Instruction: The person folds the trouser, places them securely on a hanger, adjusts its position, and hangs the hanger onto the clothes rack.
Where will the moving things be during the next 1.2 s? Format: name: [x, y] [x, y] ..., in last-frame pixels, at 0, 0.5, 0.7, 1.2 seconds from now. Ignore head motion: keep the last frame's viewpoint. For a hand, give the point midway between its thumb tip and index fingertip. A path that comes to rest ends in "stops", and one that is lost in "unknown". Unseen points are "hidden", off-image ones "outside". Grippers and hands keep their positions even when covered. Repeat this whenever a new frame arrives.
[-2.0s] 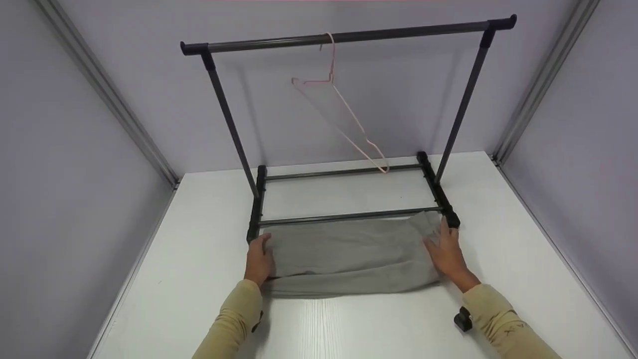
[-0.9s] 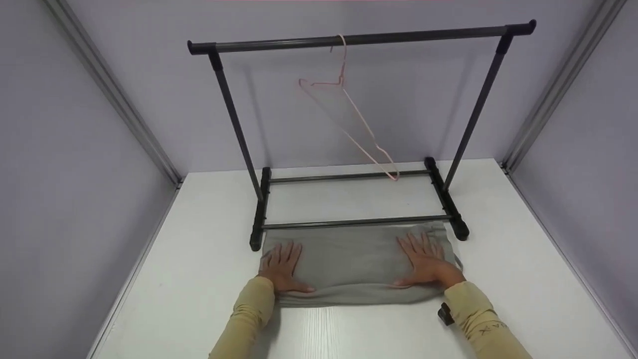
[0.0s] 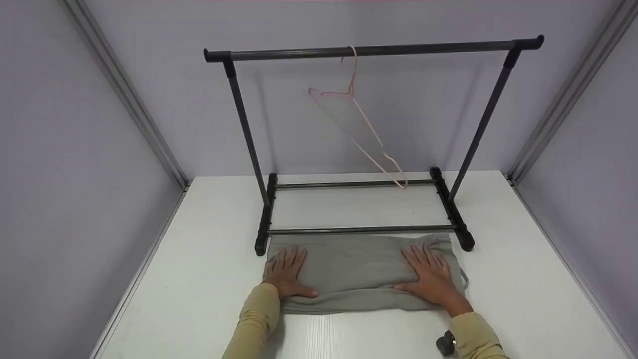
right hand: [399, 268] [403, 243] [408, 215] [402, 171]

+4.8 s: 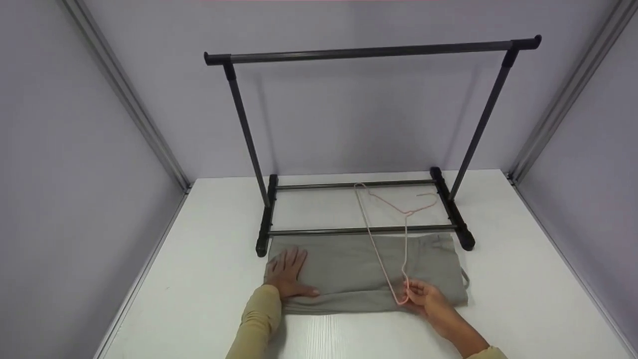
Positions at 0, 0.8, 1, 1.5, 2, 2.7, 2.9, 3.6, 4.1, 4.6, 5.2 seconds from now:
pink wire hanger: [390, 231] [385, 247] [385, 253] [383, 257] [380, 262] [376, 267] stops
right hand: [401, 287] [390, 310] [389, 317] [386, 329] [382, 334] [380, 341] [383, 336] [387, 340] [389, 278] [381, 258] [387, 269]

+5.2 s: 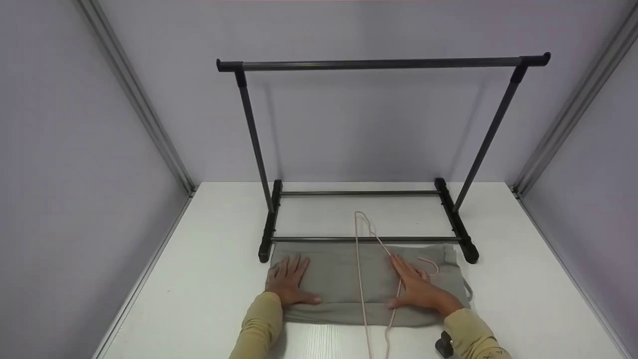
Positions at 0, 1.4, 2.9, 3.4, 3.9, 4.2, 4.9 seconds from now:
grey trousers: [366, 283] [367, 284] [392, 282] [394, 285] stops
left hand: [312, 278] [267, 274] [358, 253] [381, 278] [377, 284] stops

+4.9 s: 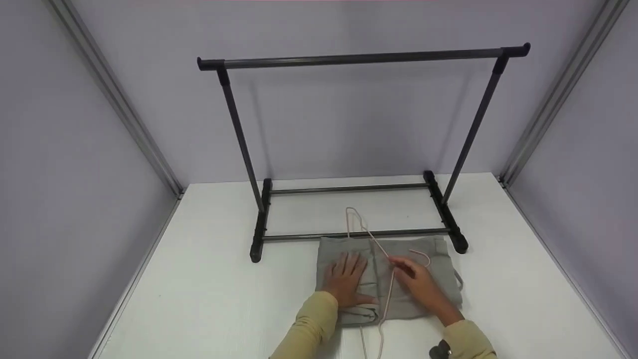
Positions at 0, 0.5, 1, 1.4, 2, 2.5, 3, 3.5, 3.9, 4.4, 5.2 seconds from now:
pink wire hanger: [375, 271] [375, 271] [375, 270] [374, 266] [365, 264] [355, 264] [354, 265] [352, 268] stops
right hand: [391, 265] [391, 291] [388, 292] [384, 290] [367, 304] [356, 313] [355, 313] [354, 314] [374, 282] [364, 271] [366, 250]

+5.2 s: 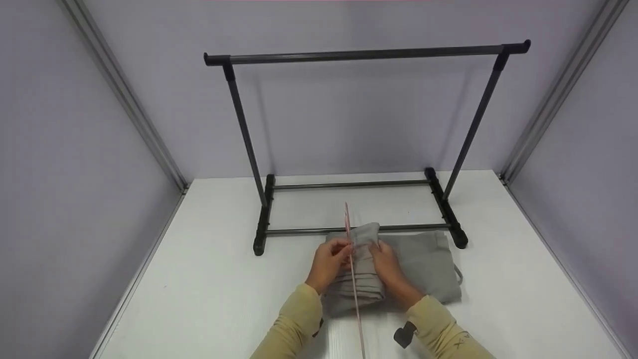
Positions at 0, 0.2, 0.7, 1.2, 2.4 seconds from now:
grey trousers: [387, 271] [389, 269] [395, 264] [400, 257] [416, 251]
pink wire hanger: [352, 262] [354, 263] [358, 264] [363, 264] [370, 266]
left hand: [352, 247] [354, 248] [359, 250] [364, 251] [367, 250]
right hand: [367, 244] [373, 239] [388, 226] [402, 215] [420, 201]

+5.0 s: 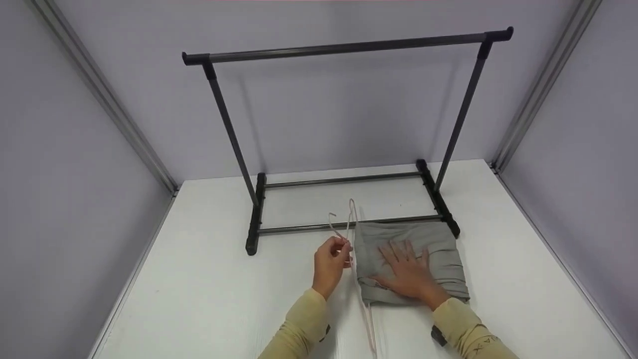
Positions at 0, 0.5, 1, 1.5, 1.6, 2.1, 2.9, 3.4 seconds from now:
grey trousers: [411, 262] [411, 262] [411, 262] [399, 263] [394, 260] [370, 249] [334, 214] [339, 187]
pink wire hanger: [354, 260] [353, 260] [353, 255] [351, 239] [351, 234] [354, 207] [335, 153] [334, 126]
left hand: [347, 245] [346, 243] [347, 237] [347, 220] [347, 215] [350, 187] [334, 125] [332, 94]
right hand: [375, 261] [370, 275] [358, 303] [358, 303] [359, 304] [372, 285] [371, 219] [363, 188]

